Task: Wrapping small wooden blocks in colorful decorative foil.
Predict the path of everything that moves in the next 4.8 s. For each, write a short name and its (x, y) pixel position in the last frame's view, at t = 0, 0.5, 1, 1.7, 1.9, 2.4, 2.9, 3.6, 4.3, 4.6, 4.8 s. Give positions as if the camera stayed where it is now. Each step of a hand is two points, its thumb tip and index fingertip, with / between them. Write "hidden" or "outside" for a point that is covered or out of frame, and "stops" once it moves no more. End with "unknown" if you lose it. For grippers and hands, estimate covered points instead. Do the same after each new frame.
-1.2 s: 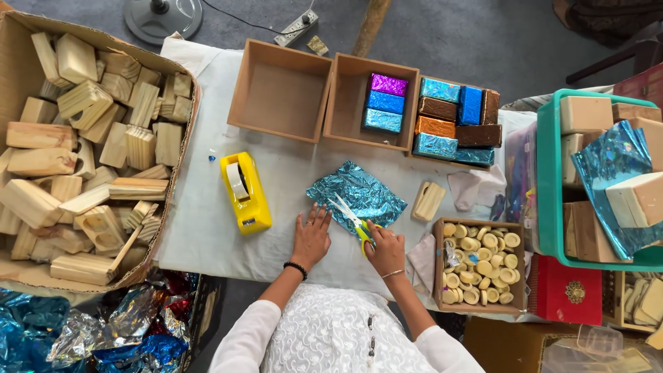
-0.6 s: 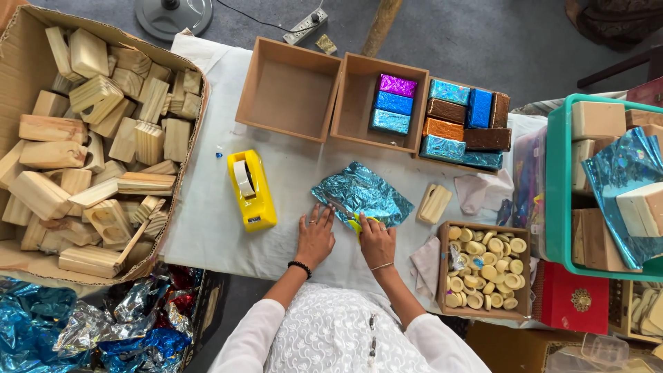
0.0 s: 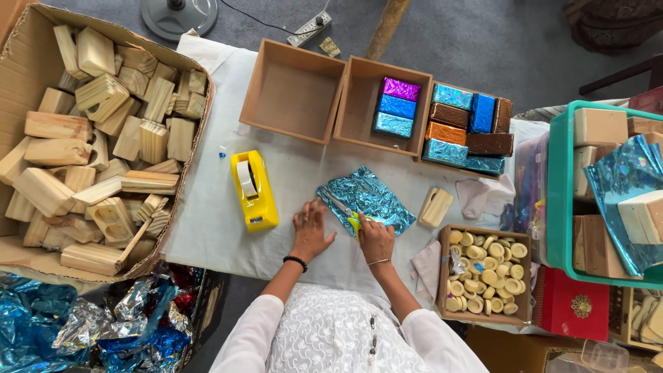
scissors with yellow-green handles: (349, 213) (349, 218) (346, 209) (354, 204) (364, 203) (422, 206) (425, 219) (382, 232) (386, 227) stops
blue foil piece with silver back: (367, 202) (367, 202) (367, 202) (367, 202) (367, 202) (374, 211) (380, 223) (384, 214) (387, 215) (386, 218) (382, 224)
left hand: (333, 233)/(324, 205) (331, 226)/(320, 195) (331, 225)/(321, 196) (331, 224)/(321, 194) (331, 224)/(321, 194) (330, 225)/(326, 202) (342, 239)/(334, 225) (356, 203)/(344, 189) (361, 216)/(349, 189) (364, 218)/(352, 189) (365, 220)/(354, 191)
right hand: (361, 227)/(360, 212) (359, 231)/(358, 215) (354, 223)/(354, 205) (366, 219)/(365, 203) (371, 221)/(372, 205) (420, 225)/(431, 210) (423, 235)/(435, 222) (388, 251)/(393, 231) (396, 245)/(400, 224) (400, 242)/(404, 223) (402, 239)/(404, 223)

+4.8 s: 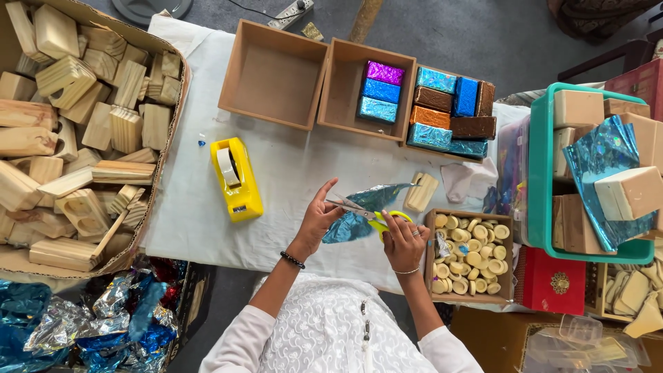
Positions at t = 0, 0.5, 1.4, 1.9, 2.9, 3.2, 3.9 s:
scissors with yellow-green handles: (371, 216) (380, 208) (471, 236) (466, 234) (465, 251) stops
blue foil piece with silver back: (362, 210) (373, 216) (348, 205) (373, 207) (365, 190) (364, 192) (349, 192)
small pale wooden block: (421, 192) (421, 192) (421, 192) (421, 192) (415, 190) (408, 190) (370, 174)
left hand: (346, 209)/(335, 180) (348, 208)/(337, 181) (318, 203)/(315, 190) (348, 240)/(355, 236) (345, 204)/(345, 174) (347, 212)/(346, 191) (323, 186)/(341, 171)
right hand: (384, 227)/(385, 211) (395, 221)/(394, 205) (466, 253)/(476, 249) (453, 246)/(455, 241) (410, 190)/(436, 182) (402, 189)/(424, 182) (371, 192)/(379, 172)

